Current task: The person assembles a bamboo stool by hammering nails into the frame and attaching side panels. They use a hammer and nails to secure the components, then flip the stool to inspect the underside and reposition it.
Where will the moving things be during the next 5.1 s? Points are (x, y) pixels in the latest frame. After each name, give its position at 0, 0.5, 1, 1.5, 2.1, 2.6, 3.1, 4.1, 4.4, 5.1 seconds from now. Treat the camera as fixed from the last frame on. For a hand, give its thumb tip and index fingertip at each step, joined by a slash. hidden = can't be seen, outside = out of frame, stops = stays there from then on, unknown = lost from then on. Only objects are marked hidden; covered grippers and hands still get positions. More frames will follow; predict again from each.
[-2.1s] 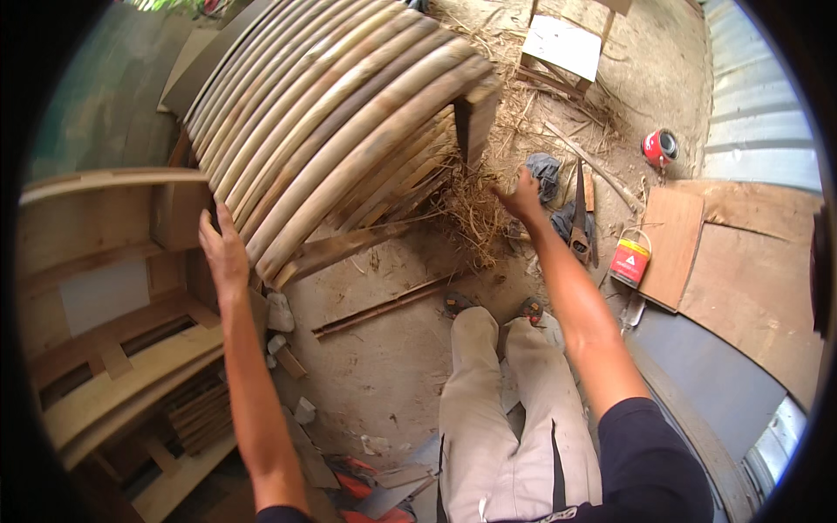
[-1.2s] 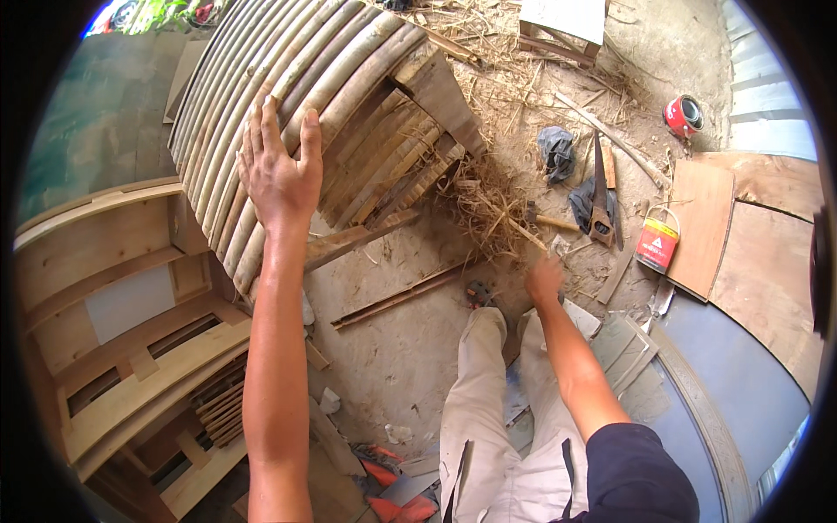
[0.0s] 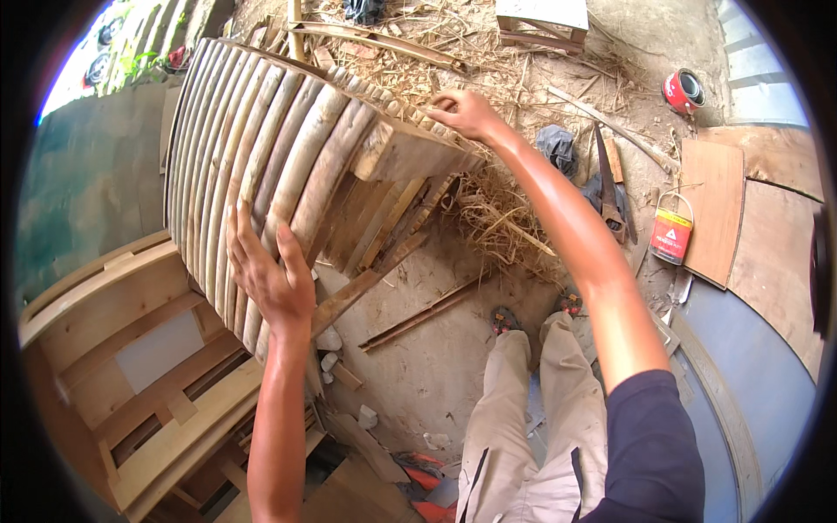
bamboo slatted stool: (311, 183) (302, 187) (321, 186) (332, 192) (311, 191) (331, 183) (325, 180) (240, 197) (267, 199) (258, 177)
left hand: (284, 226)/(241, 203) (290, 234)/(244, 207) (273, 230)/(236, 204) (273, 221)/(236, 201) (275, 226)/(237, 206) (275, 233)/(239, 208) (278, 235)/(242, 212) (331, 216)/(278, 192) (284, 270)/(259, 236) (223, 124)/(252, 121)
right hand: (434, 120)/(436, 112) (449, 116)/(442, 115) (450, 107)/(436, 117) (398, 113)/(387, 123) (396, 93)/(393, 99) (499, 161)/(505, 172) (428, 142)/(415, 135) (343, 134)/(355, 75) (398, 61)/(383, 21) (333, 201)/(408, 138)

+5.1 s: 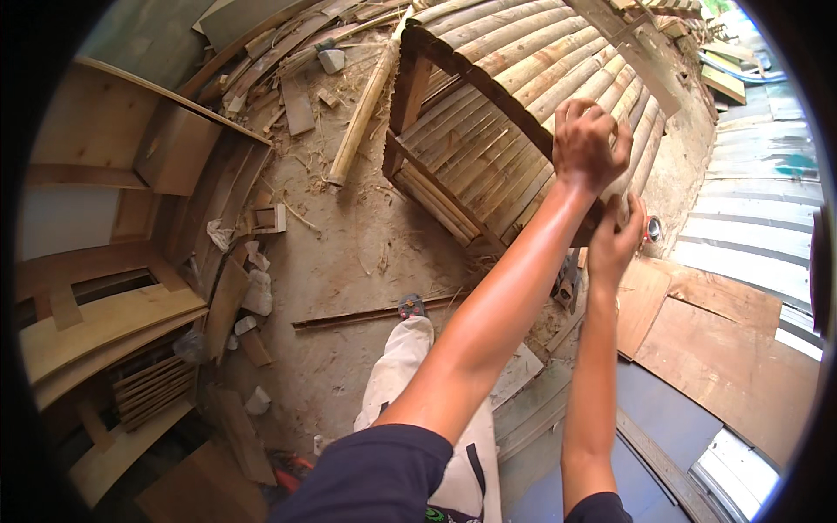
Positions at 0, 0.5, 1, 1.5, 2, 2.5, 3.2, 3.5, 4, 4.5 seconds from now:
bamboo slatted stool: (523, 124) (527, 139) (534, 110) (539, 102) (523, 115) (517, 123) (548, 87) (563, 71) (510, 126) (524, 111)
left hand: (619, 123)/(611, 129) (339, 38)/(378, 45) outside outside (516, 13)/outside (520, 14)/outside (495, 19)/outside (454, 61)/(434, 17) (330, 136)/(342, 94) (482, 101)/(484, 66)
right hand: (620, 197)/(632, 195) (645, 136)/(650, 137) (672, 127)/(674, 131) (682, 114)/(683, 118) (693, 115)/(694, 121) (695, 123)/(693, 133) (675, 129)/(678, 136) (645, 125)/(654, 137) (521, 226)/(557, 214) (575, 141)/(612, 144)

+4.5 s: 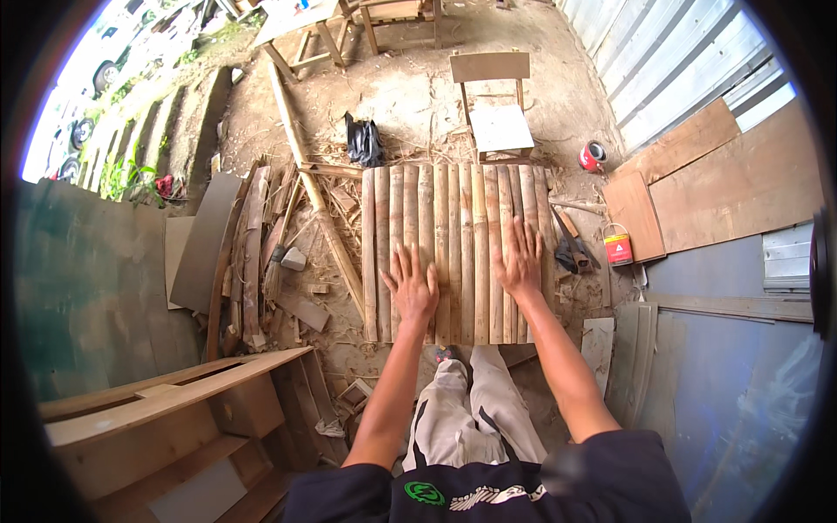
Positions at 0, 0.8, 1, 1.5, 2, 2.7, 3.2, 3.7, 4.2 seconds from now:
bamboo slatted stool: (458, 254) (459, 250) (465, 255) (481, 261) (495, 256) (486, 259) (478, 252) (465, 258) (462, 258)
left hand: (432, 270)/(412, 245) (430, 264)/(406, 242) (432, 262)/(404, 239) (503, 263)/(479, 230) (520, 271)/(501, 235) (522, 266)/(504, 239) (538, 303)/(512, 278) (541, 309)/(525, 282) (548, 316)/(514, 301)
right hand: (498, 241)/(519, 212) (539, 259)/(557, 253) (547, 261)/(550, 258) (545, 309)/(544, 305) (529, 334)/(523, 319) (589, 308)/(585, 313) (603, 306)/(601, 310) (581, 274)/(579, 268) (582, 225)/(580, 204)

